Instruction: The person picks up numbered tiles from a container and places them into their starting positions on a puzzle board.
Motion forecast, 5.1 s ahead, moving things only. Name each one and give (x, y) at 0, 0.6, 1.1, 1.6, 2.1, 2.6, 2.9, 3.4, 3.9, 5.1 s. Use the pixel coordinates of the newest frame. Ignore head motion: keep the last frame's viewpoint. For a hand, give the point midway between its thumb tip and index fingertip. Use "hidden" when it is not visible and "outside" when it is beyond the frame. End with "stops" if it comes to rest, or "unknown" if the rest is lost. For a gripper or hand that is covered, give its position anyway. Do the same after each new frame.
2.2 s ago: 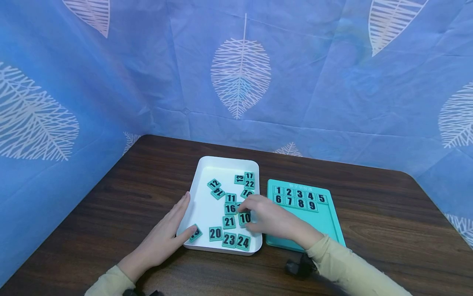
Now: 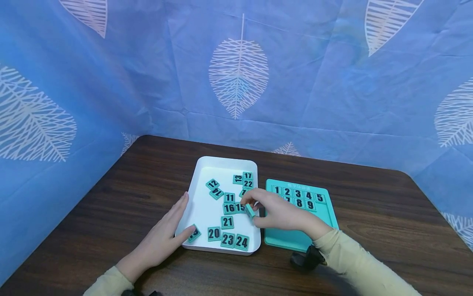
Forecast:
teal number 10 tile: (251, 211) (286, 201) (315, 220) (314, 220) (314, 220) (314, 221) (314, 222) (322, 216) (325, 207) hidden
right hand: (254, 212) (293, 201) (321, 217) (319, 219) (314, 220) (318, 217) (318, 224) (328, 217) (330, 209) (298, 198)

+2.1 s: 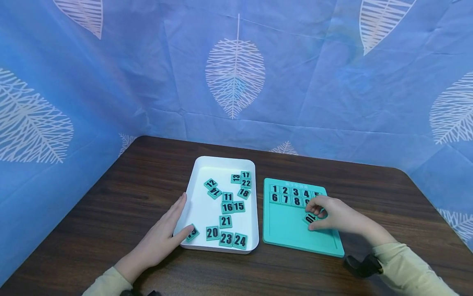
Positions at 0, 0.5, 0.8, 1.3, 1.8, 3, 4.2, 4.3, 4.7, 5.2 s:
teal number 10 tile: (311, 218) (311, 219) (312, 219) (320, 214) (322, 205) hidden (318, 205) stops
right hand: (312, 218) (315, 215) (315, 222) (325, 215) (327, 207) (295, 196) (230, 196) (230, 197) stops

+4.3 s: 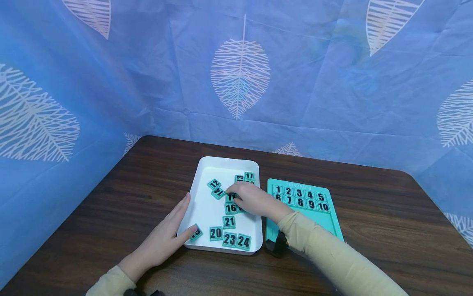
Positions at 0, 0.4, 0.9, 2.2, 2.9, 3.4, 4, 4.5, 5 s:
teal number 11 tile: (231, 197) (231, 198) (231, 199) (281, 203) (281, 208) stops
right hand: (234, 197) (235, 198) (235, 200) (286, 203) (286, 208) (283, 210) (272, 191) (241, 176) (220, 176)

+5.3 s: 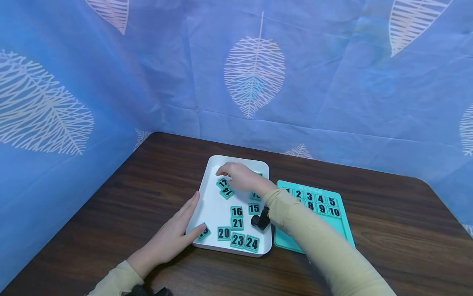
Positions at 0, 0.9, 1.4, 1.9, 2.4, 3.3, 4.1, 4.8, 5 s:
teal number 12 tile: (222, 183) (231, 178) (271, 182) (298, 197) (304, 212) stops
right hand: (228, 178) (237, 178) (277, 184) (303, 199) (310, 213) (309, 214) (296, 201) (255, 175) (253, 176)

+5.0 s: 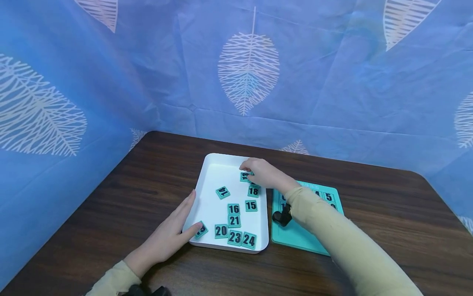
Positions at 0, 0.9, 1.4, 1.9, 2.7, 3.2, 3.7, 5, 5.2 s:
teal number 13 tile: (245, 177) (242, 179) (240, 187) (252, 183) (317, 204) (315, 213) (313, 212) (309, 212) (309, 212)
right hand: (249, 173) (246, 180) (244, 189) (257, 185) (319, 208) (319, 214) (317, 214) (312, 210) (300, 203)

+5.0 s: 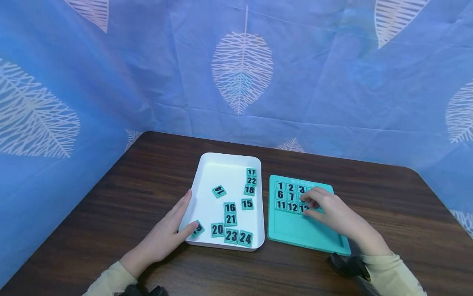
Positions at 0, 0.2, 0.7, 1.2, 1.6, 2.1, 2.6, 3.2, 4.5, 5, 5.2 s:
teal number 14 tile: (220, 192) (220, 192) (220, 192) (220, 192) (218, 192) (217, 194) (220, 188) (247, 191) (319, 209) stops
right hand: (307, 208) (294, 201) (245, 178) (222, 182) (223, 189) (222, 194) (226, 189) (254, 193) (323, 211) stops

